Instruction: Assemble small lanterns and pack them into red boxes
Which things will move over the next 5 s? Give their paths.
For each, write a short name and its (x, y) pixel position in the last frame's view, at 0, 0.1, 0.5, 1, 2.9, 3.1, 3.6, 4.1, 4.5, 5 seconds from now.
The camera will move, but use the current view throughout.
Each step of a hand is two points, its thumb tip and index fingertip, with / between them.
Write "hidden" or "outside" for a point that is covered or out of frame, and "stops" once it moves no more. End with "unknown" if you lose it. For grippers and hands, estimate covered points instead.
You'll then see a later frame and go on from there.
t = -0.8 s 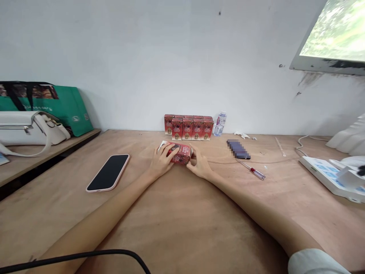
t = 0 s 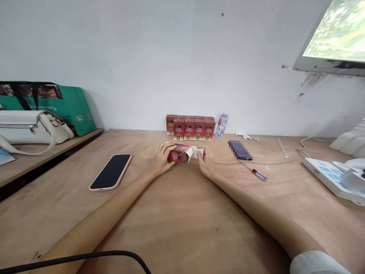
red cardboard lantern box: (181, 155) (180, 155) (177, 150) (174, 148) (157, 139) (163, 136) (174, 141) (174, 141) (174, 139) (173, 137)
left hand: (175, 158)/(177, 147) (175, 159)/(177, 147) (175, 157)/(172, 144) (170, 155)/(169, 143) (156, 137)/(159, 140) (162, 133)/(166, 137) (174, 135)/(177, 140) (176, 137)/(178, 140) (176, 136)/(177, 141) (173, 133)/(176, 137)
right hand: (198, 152)/(197, 149) (202, 150)/(200, 147) (197, 159)/(190, 148) (195, 157)/(191, 155) (204, 149)/(204, 140) (196, 144)/(194, 136) (185, 155)/(183, 146) (185, 153)/(188, 150) (187, 152)/(187, 152) (185, 156)/(180, 146)

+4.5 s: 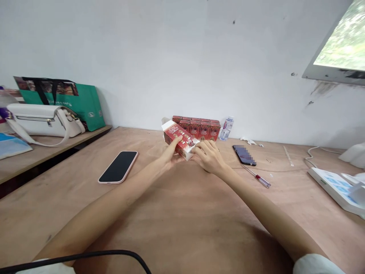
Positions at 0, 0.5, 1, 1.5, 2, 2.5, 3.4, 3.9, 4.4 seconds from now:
red cardboard lantern box: (180, 139) (179, 138) (178, 136) (176, 138) (181, 136) (183, 138) (177, 134) (181, 141) (187, 165)
left hand: (182, 137)/(183, 142) (180, 133)/(182, 138) (184, 135)/(182, 138) (175, 132)/(178, 136) (183, 134)/(184, 139) (184, 134)/(186, 139) (181, 129)/(181, 134) (188, 140)/(182, 135) (176, 153)/(183, 140)
right hand: (192, 153)/(192, 153) (190, 156)/(186, 147) (190, 154)/(196, 155) (194, 148)/(191, 145) (194, 149)/(196, 135) (198, 149)/(194, 138) (197, 145)/(193, 144) (193, 145)/(200, 139) (204, 162)/(193, 154)

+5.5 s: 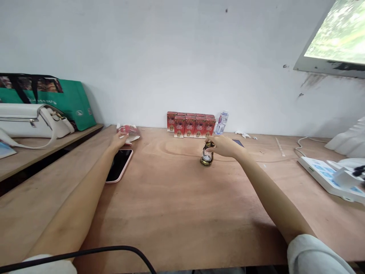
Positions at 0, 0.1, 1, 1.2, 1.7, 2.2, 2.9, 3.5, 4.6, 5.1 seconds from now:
small brass lantern: (208, 154) (207, 154) (181, 147) (180, 148) (181, 151) (181, 151) (181, 148) (180, 145) (174, 149) (148, 119)
thin wire lantern handle: hidden hidden hidden hidden hidden hidden hidden hidden (197, 144) (171, 147)
right hand: (207, 149)/(205, 143) (206, 148)/(205, 144) (194, 146)/(191, 145) (191, 150)/(191, 147) (191, 152)/(190, 151) (190, 154)/(188, 151) (195, 143)/(194, 145) (195, 138)/(196, 143) (200, 134)/(202, 140) (177, 153)/(176, 153)

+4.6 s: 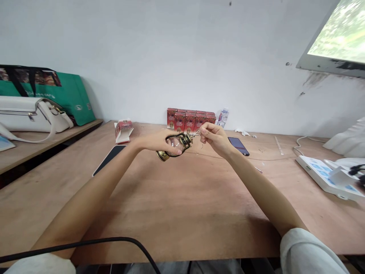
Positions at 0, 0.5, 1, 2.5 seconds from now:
small brass lantern: (174, 145) (148, 114) hidden (157, 137)
thin wire lantern handle: (197, 140) (171, 144) (170, 145) (176, 150)
left hand: (181, 153)/(182, 143) (150, 104)/(151, 111) unknown
right hand: (201, 130)/(202, 136) (177, 149)/(176, 150) (172, 151)/(174, 150) (182, 147)/(182, 150)

